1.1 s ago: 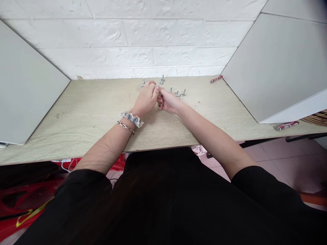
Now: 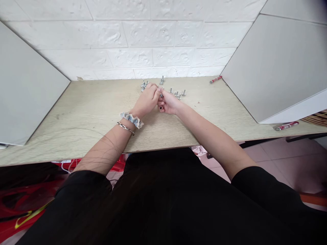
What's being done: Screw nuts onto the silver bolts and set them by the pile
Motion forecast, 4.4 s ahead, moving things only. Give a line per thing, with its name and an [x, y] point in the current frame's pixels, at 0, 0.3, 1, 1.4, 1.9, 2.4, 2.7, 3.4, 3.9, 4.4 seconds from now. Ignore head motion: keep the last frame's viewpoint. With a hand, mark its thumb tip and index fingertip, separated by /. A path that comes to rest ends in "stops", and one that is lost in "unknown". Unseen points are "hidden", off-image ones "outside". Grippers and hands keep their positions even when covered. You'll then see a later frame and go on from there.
left hand: [161, 88]/[161, 94] [159, 88]/[159, 95] [160, 91]/[158, 101] [159, 94]/[157, 104] [158, 97]/[155, 104] [159, 99]/[156, 104] [159, 100]/[156, 105] [159, 101]/[157, 106] stops
right hand: [156, 83]/[160, 98] [155, 86]/[158, 97] [156, 94]/[159, 98] [158, 96]/[157, 100] [160, 98]/[158, 103] [161, 100]/[160, 104] [162, 101]/[160, 104] [163, 103]/[159, 105] stops

